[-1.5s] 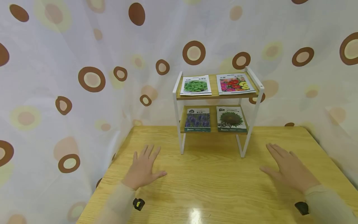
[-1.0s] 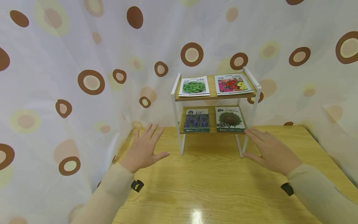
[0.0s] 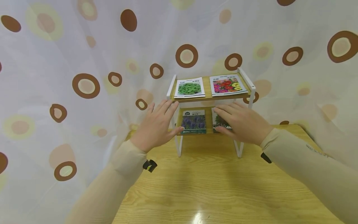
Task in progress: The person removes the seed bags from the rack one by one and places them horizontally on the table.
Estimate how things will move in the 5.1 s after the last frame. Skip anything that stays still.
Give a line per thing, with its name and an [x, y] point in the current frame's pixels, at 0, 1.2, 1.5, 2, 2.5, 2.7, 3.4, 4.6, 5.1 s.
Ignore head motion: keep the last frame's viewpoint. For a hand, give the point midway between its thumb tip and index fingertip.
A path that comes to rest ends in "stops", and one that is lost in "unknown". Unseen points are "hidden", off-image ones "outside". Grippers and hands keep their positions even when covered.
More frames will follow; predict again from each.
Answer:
green mint seed packets: [190, 88] [190, 88] [190, 88] [190, 88] [190, 89] [190, 90] [190, 94] [191, 103] [192, 111]
left hand: [185, 115] [192, 97] [191, 93] [192, 95] [191, 100] [188, 102] [190, 104] [184, 106] [183, 107]
right hand: [217, 119] [201, 98] [200, 95] [201, 97] [201, 98] [201, 100] [201, 104] [203, 109] [205, 109]

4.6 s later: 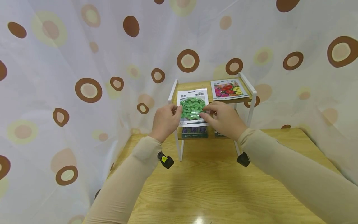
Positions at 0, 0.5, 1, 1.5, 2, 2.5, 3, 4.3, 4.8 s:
green mint seed packets: [192, 107] [194, 115] [196, 120] [193, 128] [191, 136] [186, 144] [179, 154] [164, 173] [156, 179]
left hand: [185, 110] [185, 111] [185, 117] [181, 123] [180, 130] [176, 137] [170, 146] [159, 169] [153, 175]
right hand: [204, 113] [206, 112] [207, 118] [206, 126] [206, 135] [202, 142] [195, 151] [180, 168] [173, 172]

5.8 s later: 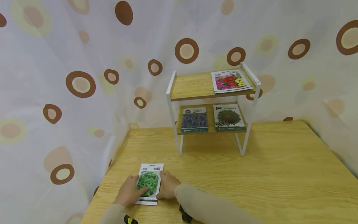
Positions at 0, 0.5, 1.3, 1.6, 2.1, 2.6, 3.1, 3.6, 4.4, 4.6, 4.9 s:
left hand: [149, 179] [151, 183] [155, 183] [155, 182] [156, 181] [161, 176] [170, 172] [180, 163] [204, 127] [210, 118] [216, 106]
right hand: [163, 180] [162, 183] [162, 184] [162, 184] [162, 181] [165, 179] [192, 171] [217, 152] [239, 118] [240, 110] [241, 96]

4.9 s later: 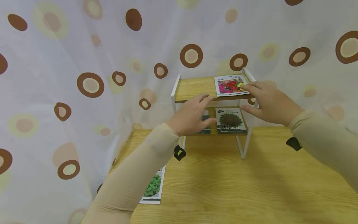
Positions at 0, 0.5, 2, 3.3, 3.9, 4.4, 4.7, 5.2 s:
colorful flower seed packets: [233, 85] [233, 85] [231, 86] [229, 90] [228, 91] [228, 91] [227, 92] [227, 97]
left hand: [218, 108] [227, 98] [229, 94] [227, 102] [226, 102] [226, 102] [226, 103] [226, 107]
right hand: [242, 99] [238, 93] [235, 95] [238, 100] [239, 101] [238, 102] [239, 103] [237, 107]

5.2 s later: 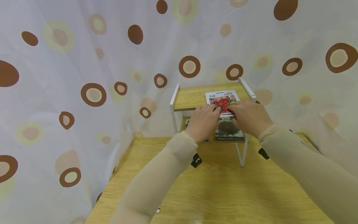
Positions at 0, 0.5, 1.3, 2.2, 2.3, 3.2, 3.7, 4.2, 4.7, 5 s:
colorful flower seed packets: [223, 104] [224, 110] [220, 119] [213, 138] [212, 140] [210, 159] [209, 163] [207, 169] [202, 176] [199, 179]
left hand: [222, 113] [224, 120] [210, 129] [201, 143] [200, 145] [202, 158] [202, 163] [200, 171] [199, 175] [196, 179]
right hand: [233, 114] [233, 118] [229, 129] [228, 146] [228, 147] [221, 157] [222, 164] [219, 171] [213, 179] [211, 181]

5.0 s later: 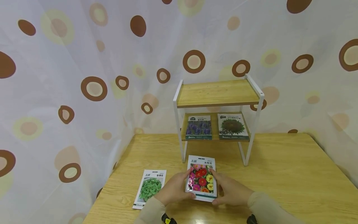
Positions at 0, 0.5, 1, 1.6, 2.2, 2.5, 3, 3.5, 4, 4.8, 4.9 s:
colorful flower seed packets: [201, 179] [197, 184] [194, 186] [187, 189] stops
left hand: [198, 178] [194, 184] [192, 186] [185, 189] [187, 191] [187, 192] [188, 191] [188, 191] [189, 182] [201, 146] [203, 143]
right hand: [213, 181] [208, 186] [205, 187] [199, 191] [196, 194] [195, 194] [195, 194] [196, 193] [198, 185] [210, 145] [210, 141]

